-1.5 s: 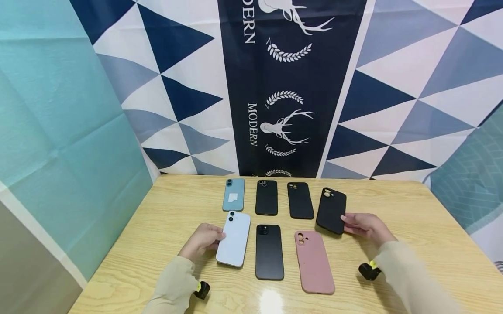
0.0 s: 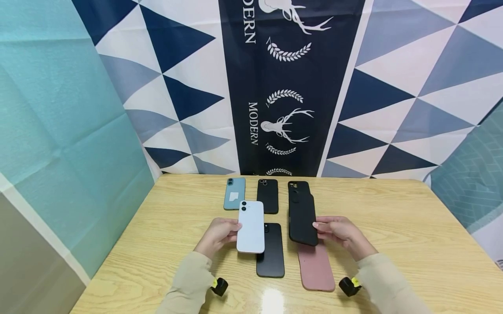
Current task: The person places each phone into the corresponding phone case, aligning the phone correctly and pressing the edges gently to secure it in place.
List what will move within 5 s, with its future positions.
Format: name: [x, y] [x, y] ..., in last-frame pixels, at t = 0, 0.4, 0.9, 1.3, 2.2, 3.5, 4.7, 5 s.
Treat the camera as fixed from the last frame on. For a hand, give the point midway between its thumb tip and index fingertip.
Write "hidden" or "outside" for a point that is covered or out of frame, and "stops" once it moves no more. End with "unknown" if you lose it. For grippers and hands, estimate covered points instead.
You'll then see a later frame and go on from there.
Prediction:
white phone: [251, 227] [255, 227] [261, 227] [264, 227] [265, 227] [265, 227] hidden hidden
black phone case: [303, 219] [298, 221] [293, 222] [290, 224] [283, 227] [279, 227] [278, 227] [275, 219]
left hand: [249, 225] [254, 225] [259, 224] [263, 224] [268, 224] [274, 225] [276, 223] [273, 217]
right hand: [322, 224] [316, 227] [310, 228] [306, 230] [300, 233] [299, 233] [297, 231] [292, 239]

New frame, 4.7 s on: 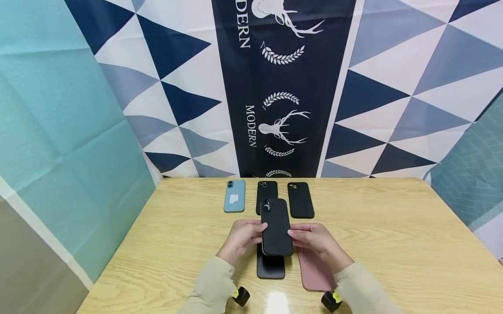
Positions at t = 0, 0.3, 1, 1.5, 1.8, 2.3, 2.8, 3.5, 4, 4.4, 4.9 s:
black phone case: [277, 228] [274, 220] [276, 218] [283, 207] [282, 206] [279, 207] [283, 209] [280, 215] [277, 220] [277, 222] [281, 232]
right hand: [296, 232] [291, 239] [293, 239] [299, 229] [298, 228] [295, 229] [298, 215] [297, 221] [292, 225] [294, 219] [301, 220]

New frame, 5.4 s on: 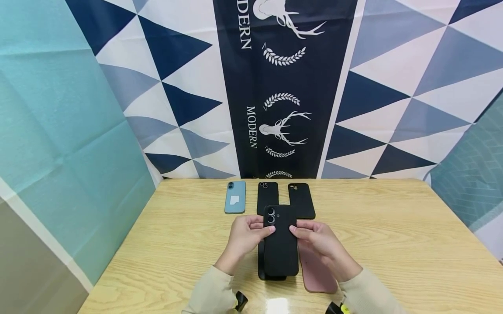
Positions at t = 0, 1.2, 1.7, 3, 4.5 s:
black phone case: [281, 241] [281, 248] [283, 249] [272, 240] [278, 226]
left hand: [279, 224] [282, 230] [284, 230] [271, 208] [279, 227]
right hand: [298, 226] [296, 213] [296, 214] [291, 224] [296, 221]

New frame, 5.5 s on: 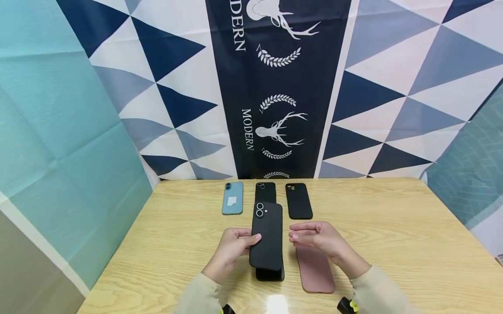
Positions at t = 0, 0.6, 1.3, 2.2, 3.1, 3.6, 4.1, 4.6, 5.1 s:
black phone case: [266, 236] [244, 241] [228, 245] stops
left hand: [270, 235] [249, 240] [231, 246] [225, 250] [225, 250] [228, 236] [242, 209] [247, 207] [243, 204]
right hand: [299, 233] [315, 248] [320, 258] [319, 259] [319, 261] [319, 262] [318, 266] [317, 267] [319, 262]

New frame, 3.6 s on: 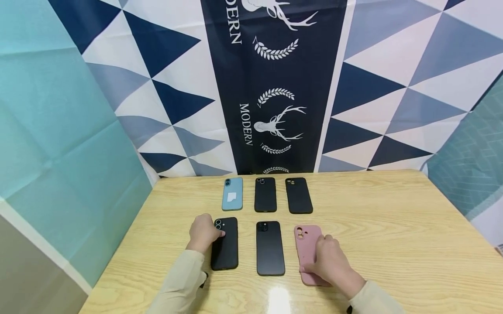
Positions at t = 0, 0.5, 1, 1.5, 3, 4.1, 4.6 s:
blue phone with white sticker: [233, 194] [233, 194] [233, 193] [234, 194] [228, 192] [246, 211] [251, 214]
pink phone case: [313, 255] [313, 255] [313, 255] [311, 256] [315, 256] [308, 240] [307, 237]
left hand: [228, 232] [242, 206] [247, 203] [243, 200] [229, 191] [244, 209] [250, 212]
right hand: [319, 256] [318, 261] [317, 261] [319, 256] [332, 247] [327, 233] [325, 232]

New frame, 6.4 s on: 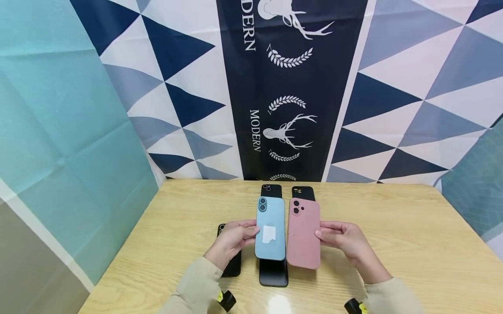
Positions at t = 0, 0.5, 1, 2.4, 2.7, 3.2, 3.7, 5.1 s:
pink phone case: [303, 234] [299, 233] [294, 233] [285, 233] [285, 232] [284, 230] [276, 218] [285, 211]
left hand: [267, 226] [268, 226] [272, 228] [279, 230] [279, 228] [282, 226] [273, 217] [281, 233]
right hand: [325, 229] [321, 227] [316, 228] [305, 228] [306, 227] [305, 227] [296, 243] [300, 236]

